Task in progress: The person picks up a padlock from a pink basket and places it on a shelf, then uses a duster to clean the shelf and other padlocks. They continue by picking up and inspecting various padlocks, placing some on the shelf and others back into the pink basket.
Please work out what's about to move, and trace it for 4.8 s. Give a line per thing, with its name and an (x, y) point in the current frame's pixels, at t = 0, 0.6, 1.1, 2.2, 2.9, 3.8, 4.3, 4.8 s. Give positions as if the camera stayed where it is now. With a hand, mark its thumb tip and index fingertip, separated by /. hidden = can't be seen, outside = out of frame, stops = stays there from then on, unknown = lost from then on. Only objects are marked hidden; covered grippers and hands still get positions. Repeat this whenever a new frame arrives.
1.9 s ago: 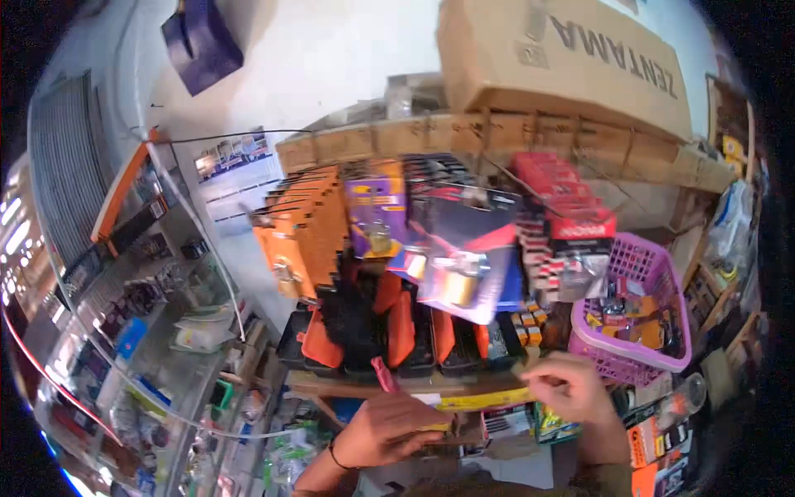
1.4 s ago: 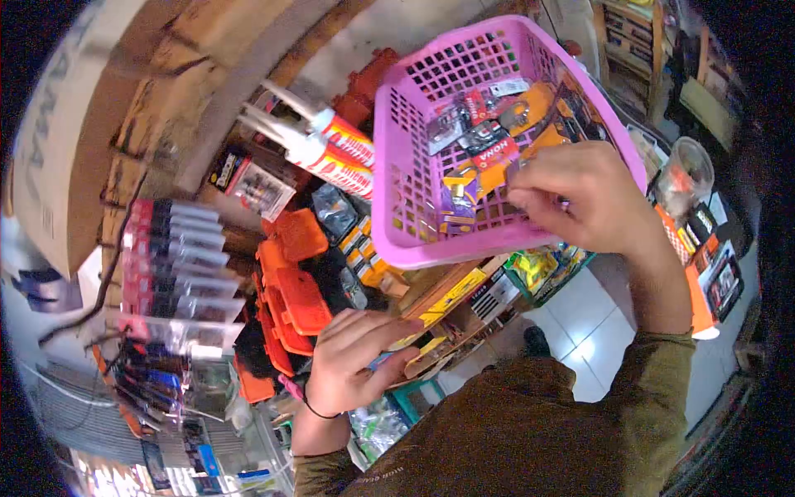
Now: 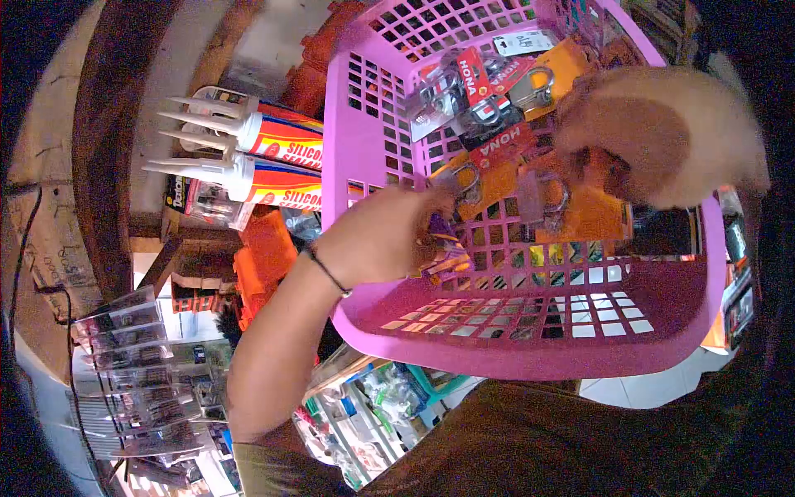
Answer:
brass padlock on purple card: (443, 248) (451, 183) (451, 185) hidden hidden hidden (457, 258) (368, 265)
brass padlock on purple card: hidden hidden hidden hidden (435, 34) hidden hidden (465, 89)
large silver padlock on orange card: (575, 206) (537, 181) (560, 187) stops
left hand: (432, 251)/(446, 211) (438, 191)/(422, 166) (441, 195)/(420, 169) (434, 81)/(410, 74) (383, 82)/(387, 53) (500, 151)/(471, 122) (458, 213)/(456, 183) (355, 221)/(342, 193)
right hand: (610, 196)/(581, 169) (575, 159)/(546, 136) (597, 117)/(585, 114) (535, 93)/(507, 56) (452, 3)/outside outside (522, 43)/(508, 31) (496, 88)/(494, 93)

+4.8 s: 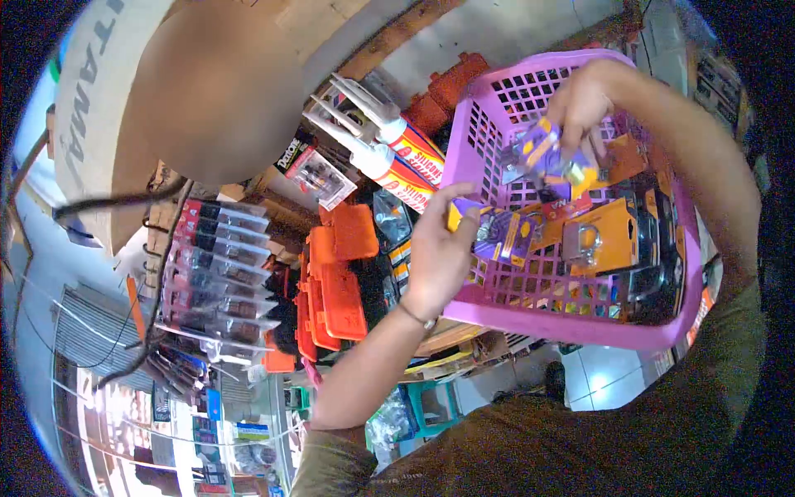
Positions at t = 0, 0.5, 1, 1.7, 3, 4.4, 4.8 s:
black feather duster with pink handle: (286, 317) (286, 317) (286, 317) (352, 416) (369, 415) (397, 367) (388, 401)
brass padlock on purple card: (493, 232) (394, 436) (331, 449) hidden (283, 404) (307, 404) (298, 401)
left hand: (474, 215)/(469, 195) (367, 435)/(397, 421) (313, 451)/(329, 433) (284, 432)/(295, 407) (265, 414)/(271, 391) (292, 401)/(292, 391) (276, 415)/(280, 393)
right hand: (575, 160)/(572, 163) (490, 277)/(494, 236) (333, 394)/(346, 393) (410, 448)/(406, 432) (422, 438)/(432, 438) (448, 441)/(456, 438) (437, 442)/(448, 438)

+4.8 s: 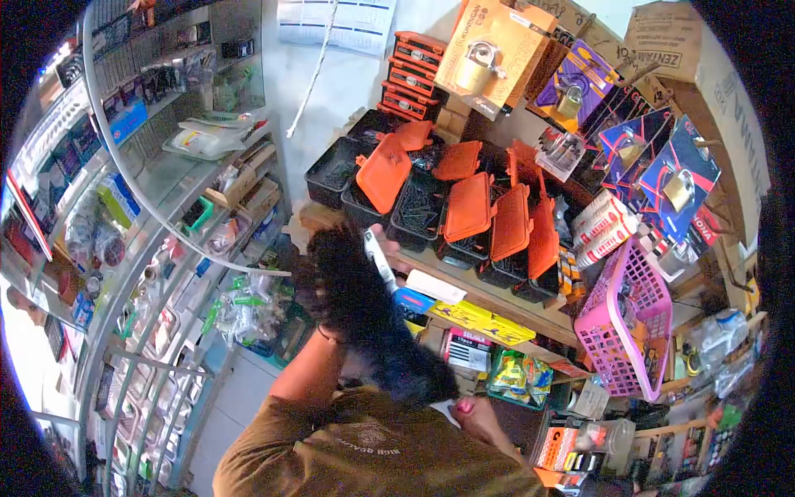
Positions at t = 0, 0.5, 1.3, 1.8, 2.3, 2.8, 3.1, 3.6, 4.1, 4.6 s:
black feather duster with pink handle: (375, 326) (428, 189) (628, 247) (628, 247) (628, 247) (628, 247) (628, 247) (628, 247) (628, 247) (377, 292)
brass padlock on purple card: (379, 261) (362, 269) (581, 112) (576, 84) stops
brass padlock on purple card: hidden hidden hidden hidden (614, 343) (614, 343) (612, 344) (664, 326) (433, 380) (349, 331)
left hand: (316, 248)/(358, 225) (364, 260)/(364, 240) (614, 91)/(598, 64) (618, 186)/(627, 150) (649, 340)/(653, 337) (585, 338)/(592, 334) (596, 334)/(601, 330) (659, 332)/(665, 320) (392, 350)/(442, 344) (306, 319)/(350, 291)
right hand: (451, 406)/(457, 406) (448, 276)/(435, 277) (599, 151)/(551, 150) (567, 118)/(518, 117) (641, 363)/(639, 360) (638, 356)/(634, 355) (626, 352)/(623, 350) (660, 338)/(660, 336) (488, 292)/(468, 302) (462, 368)/(466, 369)

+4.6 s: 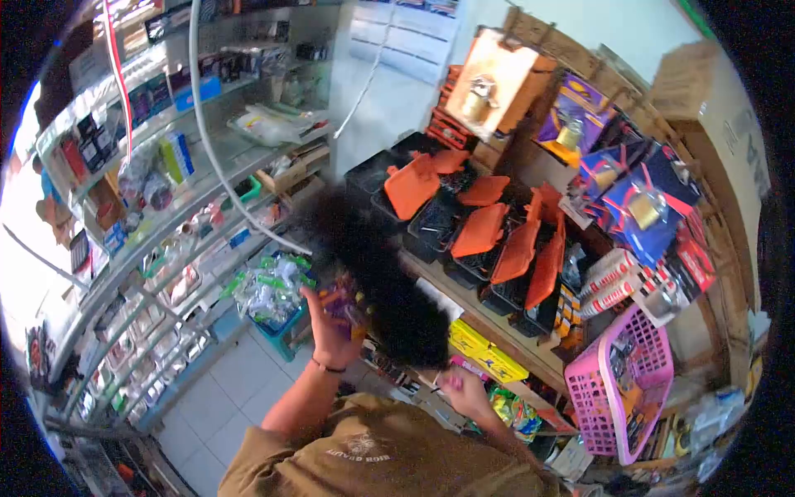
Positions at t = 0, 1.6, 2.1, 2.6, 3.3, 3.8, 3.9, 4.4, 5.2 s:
black feather duster with pink handle: (383, 288) (391, 344) (403, 311) (431, 226) (569, 232) stops
brass padlock on purple card: (344, 304) (360, 260) (359, 264) (358, 271) (538, 161) (565, 140) (568, 139) (570, 126) hidden
left hand: (311, 284)/(355, 272) (361, 280)/(367, 270) (331, 251)/(380, 244) (339, 253)/(369, 247) (536, 152)/(529, 127) (568, 125)/(557, 117) (568, 134)/(551, 113) (537, 210)/(536, 160) (630, 397)/(636, 390)
right hand: (442, 377)/(446, 381) (465, 411)/(471, 410) (466, 401)/(469, 402) (439, 341)/(440, 349) (540, 232)/(529, 211) (558, 170)/(539, 158) (562, 165)/(553, 153) (548, 157)/(520, 176) (641, 427)/(645, 422)

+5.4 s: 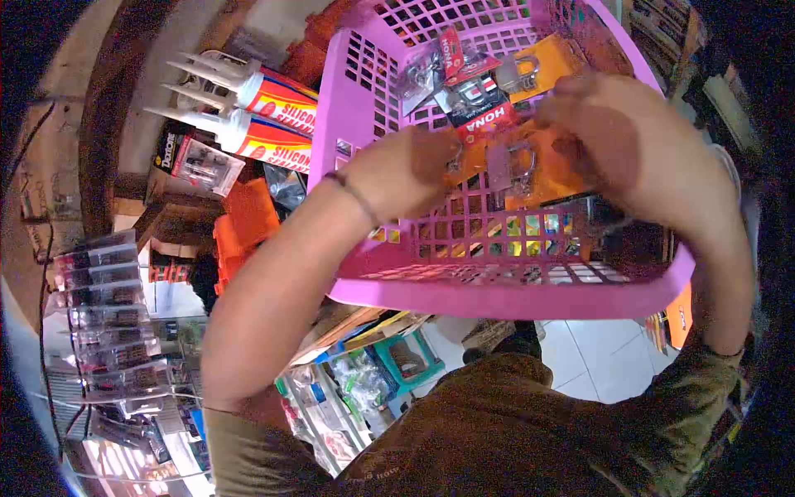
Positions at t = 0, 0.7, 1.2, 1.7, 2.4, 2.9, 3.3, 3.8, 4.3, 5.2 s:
black feather duster with pink handle: (204, 276) (204, 276) (204, 276) (204, 276) (204, 276) (204, 276) (204, 276) (204, 276) (277, 336) (360, 340)
large silver padlock on orange card: (532, 166) (532, 166) (532, 166) (546, 165) (421, 169) hidden hidden hidden hidden hidden
small silver padlock on orange card: (463, 159) (441, 182) (437, 211) (430, 243) (430, 243) (430, 243) hidden hidden hidden hidden
padlock in black and yellow pack: hidden hidden hidden hidden (525, 154) (502, 225) outside (321, 454) (299, 448) (285, 418)
left hand: (457, 187)/(455, 158) (445, 212)/(435, 180) (434, 235)/(406, 180) (530, 215)/(535, 156) (446, 156)/(401, 143) (354, 156)/(333, 149) (229, 451)/(279, 398) (297, 453)/(323, 434) (293, 456)/(283, 436) (271, 422)/(270, 392)
right hand: (588, 163)/(570, 129) (571, 166)/(560, 137) (575, 164)/(547, 112) (561, 100)/(525, 66) (553, 149)/(527, 112) (581, 220)/(500, 67) outside (273, 403)/(287, 398) (352, 405)/(362, 404) (433, 404)/(440, 396)

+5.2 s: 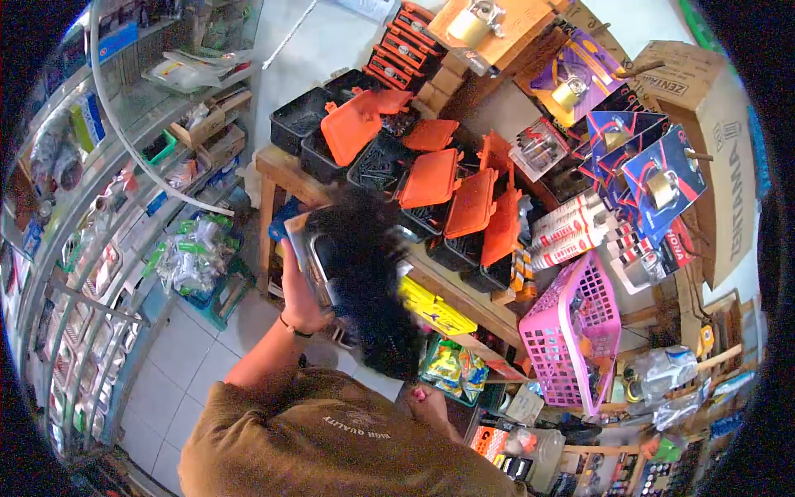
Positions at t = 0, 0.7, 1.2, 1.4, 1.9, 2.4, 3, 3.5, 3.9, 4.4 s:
black feather duster with pink handle: (370, 288) (375, 307) (354, 303) (325, 330) (386, 272) (338, 296) (307, 321) (320, 305) (317, 305) (381, 217)
padlock in black and yellow pack: (311, 258) (340, 228) (335, 229) (336, 263) (327, 284) (317, 271) (304, 255) (320, 250) (321, 248) (294, 281)
left hand: (297, 236)/(342, 220) (323, 238)/(378, 228) (311, 241)/(362, 230) (311, 243)/(362, 238) (316, 280)/(332, 280) (257, 248)/(312, 226) (261, 245)/(310, 229) (263, 235)/(312, 219) (271, 243)/(320, 228) (249, 257)/(306, 247)
right hand: (405, 396)/(410, 395) (422, 405)/(425, 402) (411, 404)/(416, 399) (412, 402)/(416, 395) (411, 401)/(414, 401) (413, 397)/(418, 393) (402, 394)/(405, 391) (406, 392)/(410, 391) (403, 396)/(406, 393) (392, 370)/(398, 378)

